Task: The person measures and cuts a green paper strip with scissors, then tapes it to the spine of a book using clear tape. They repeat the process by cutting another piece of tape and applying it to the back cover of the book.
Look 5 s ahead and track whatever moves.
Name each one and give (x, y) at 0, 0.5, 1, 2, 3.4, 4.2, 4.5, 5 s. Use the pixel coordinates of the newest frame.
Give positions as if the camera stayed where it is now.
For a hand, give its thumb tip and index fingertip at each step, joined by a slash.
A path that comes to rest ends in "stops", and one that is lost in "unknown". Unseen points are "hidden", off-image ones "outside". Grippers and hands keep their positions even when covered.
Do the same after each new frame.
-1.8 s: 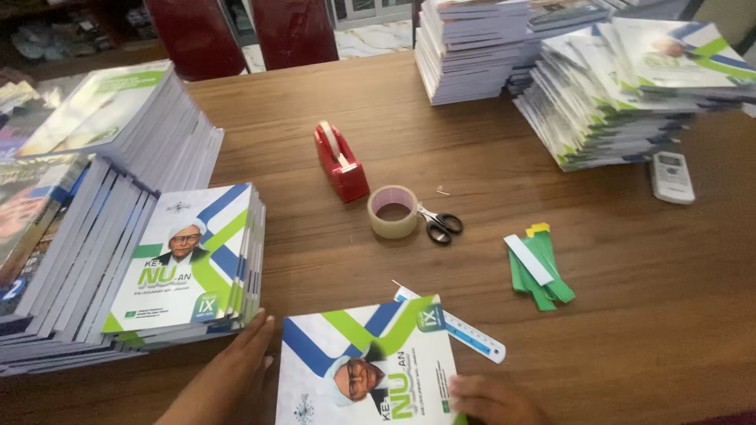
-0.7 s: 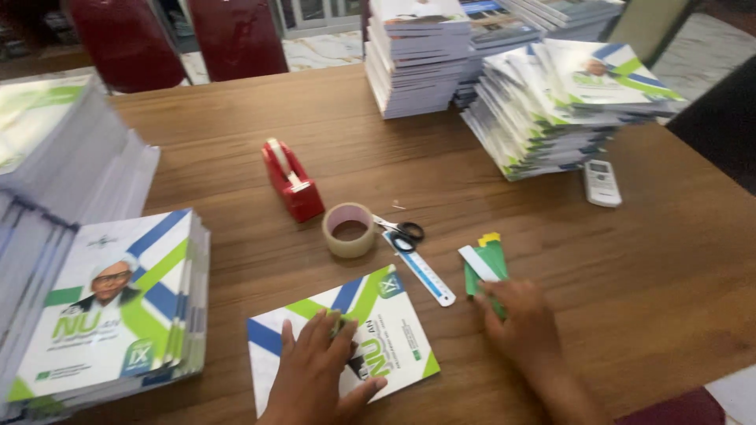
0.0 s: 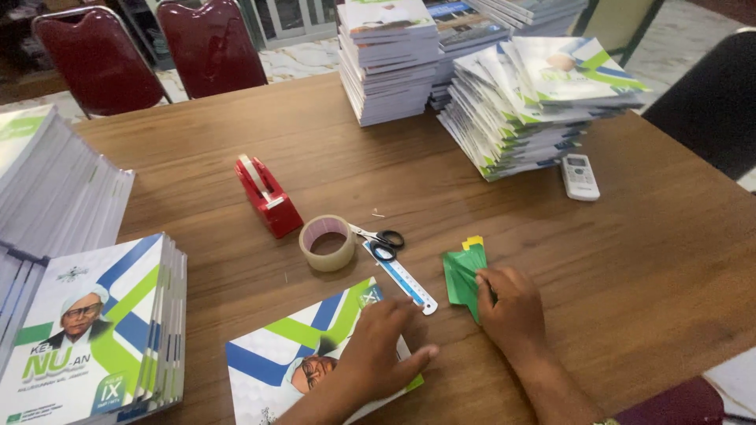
white, green and blue KE-NU-AN book: (324, 361) (324, 361) (324, 361) (283, 301) (298, 306) stops
green paper strip: (465, 274) (446, 286) (426, 306) (305, 335) (309, 352) (306, 346) (303, 348) (299, 344)
blue and white ruler: (400, 277) (400, 277) (400, 277) (400, 277) (383, 273) (381, 250) (355, 296) (342, 327)
left hand: (434, 354)/(421, 309) (460, 284)/(448, 297) (349, 372)/(336, 347) (301, 338)/(289, 328) (313, 370)/(305, 337) (307, 365)/(302, 331) (309, 368)/(295, 313) (311, 351)/(303, 330)
right hand: (483, 280)/(477, 273) (472, 299)/(482, 289) (450, 312)/(445, 306) (324, 357)/(319, 309) (386, 286)/(388, 270) (395, 256)/(390, 245) (369, 290)/(360, 279) (353, 336)/(345, 315)

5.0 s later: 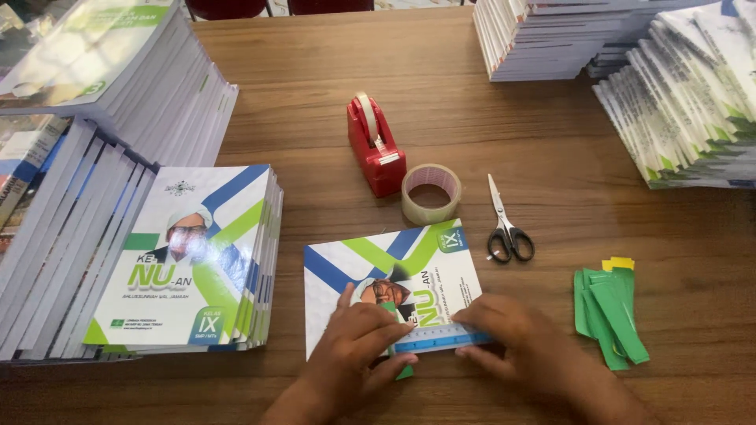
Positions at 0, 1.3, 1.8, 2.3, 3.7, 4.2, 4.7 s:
green paper strip: (398, 341) (403, 338) (402, 339) (402, 339) (404, 361) stops
blue and white ruler: (449, 336) (462, 333) stops
left hand: (414, 358)/(410, 331) (413, 364)/(409, 335) (410, 369)/(401, 324) (404, 372)/(396, 324) (409, 374)/(403, 327) stops
right hand: (460, 352)/(454, 323) (496, 345)/(485, 315) stops

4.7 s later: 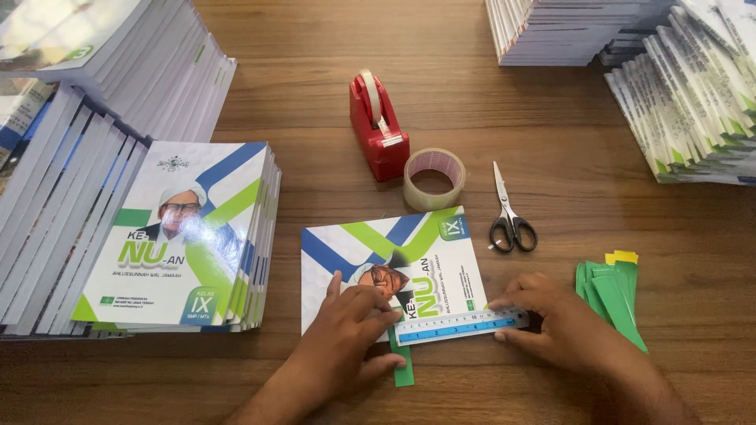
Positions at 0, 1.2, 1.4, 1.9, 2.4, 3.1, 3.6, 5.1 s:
green paper strip: (400, 352) (395, 348) (393, 350) (383, 333) (356, 327) (374, 334) (373, 334) (366, 339)
blue and white ruler: (462, 326) (471, 326) (482, 321) (478, 326) stops
black-handled scissors: (507, 211) (507, 211) (507, 211) (515, 223) (461, 291) (425, 336) stops
left hand: (402, 366)/(400, 319) (393, 350)/(386, 317) (389, 349)/(390, 327) (385, 312)/(387, 308) (377, 312)/(377, 299) (384, 330)/(362, 292) stops
right hand: (497, 336)/(486, 309) (507, 337)/(495, 309) (510, 338)/(508, 298) (506, 246)/(529, 258) (459, 321)/(487, 313) (427, 399)/(446, 330) (427, 402)/(453, 341) (430, 395)/(455, 342)

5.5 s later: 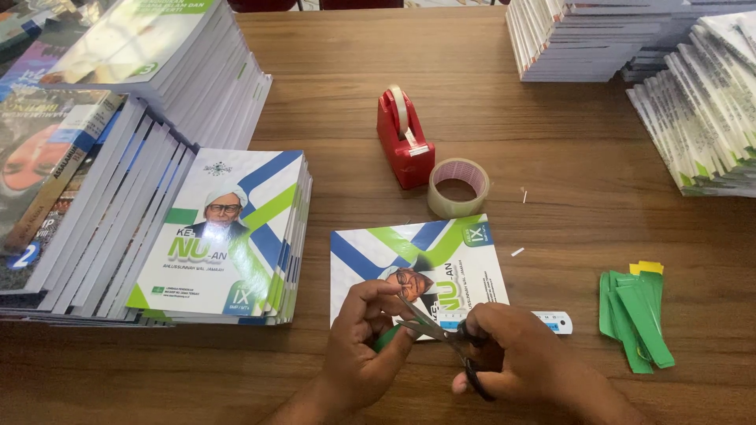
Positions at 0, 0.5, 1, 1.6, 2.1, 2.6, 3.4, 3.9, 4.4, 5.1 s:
green paper strip: (397, 332) (393, 331) (393, 331) (398, 324) (401, 327) (407, 337) (423, 330) stops
blue and white ruler: (504, 323) (504, 323) (504, 323) (504, 323) (504, 323) (504, 323) (488, 312) stops
black-handled scissors: (449, 336) (448, 334) (449, 333) (501, 258) (542, 226) (540, 231) (538, 222) stops
left hand: (410, 327)/(397, 290) (409, 328)/(394, 288) (414, 325)/(395, 289) (404, 314)/(388, 312) (395, 322)/(410, 321) (409, 335)/(414, 303) (424, 341)/(418, 297) (434, 353)/(419, 302) (442, 354)/(423, 304) (441, 355)/(420, 305)
right hand: (454, 389)/(484, 343) (453, 383)/(484, 339) (454, 375)/(487, 342) (495, 292)/(517, 268) (548, 265)/(573, 233) (538, 270)/(554, 249) (520, 333)/(507, 306) (517, 337)/(512, 309) stops

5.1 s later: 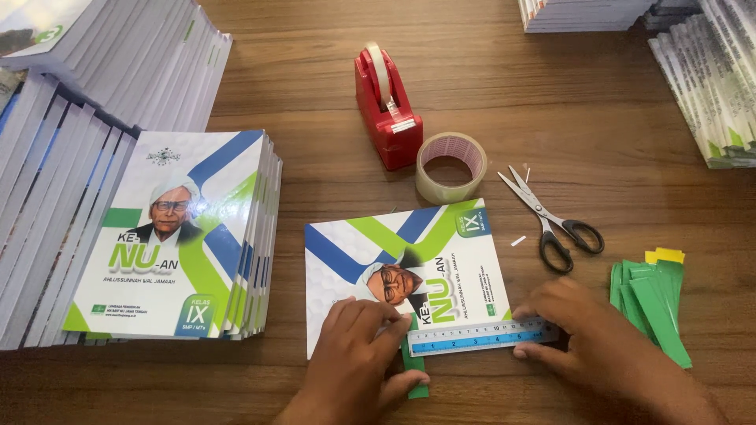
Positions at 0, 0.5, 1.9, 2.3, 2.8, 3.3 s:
blue and white ruler: (483, 336) (483, 337) (485, 339) (485, 340) (486, 337) (510, 293)
right hand: (516, 354)/(514, 323) (516, 354)/(513, 323) (517, 356)/(510, 323) (518, 354)/(512, 321) (519, 354)/(515, 322) (536, 325)/(543, 301)

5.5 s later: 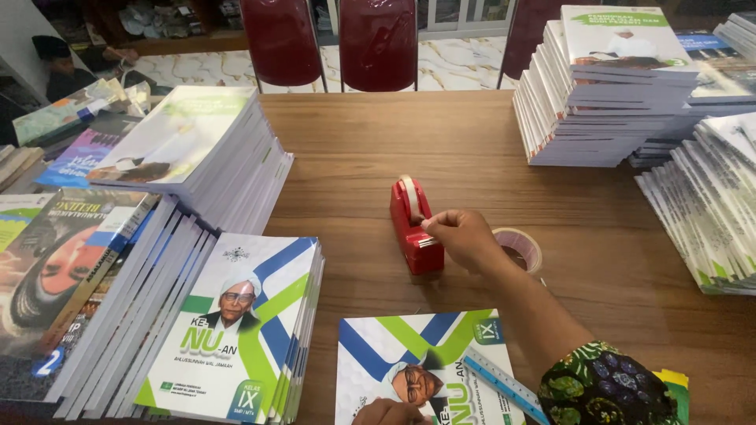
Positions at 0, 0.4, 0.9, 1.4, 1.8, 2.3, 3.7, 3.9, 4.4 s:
piece of clear tape: (421, 221) (425, 231) (428, 249) (429, 273) (465, 362) (470, 393) (435, 424) stops
right hand: (424, 223)/(427, 232) (426, 237)/(442, 227) (429, 251)/(445, 248) (429, 281)/(432, 267) (470, 366)/(470, 360) (475, 403)/(472, 396) outside outside outside

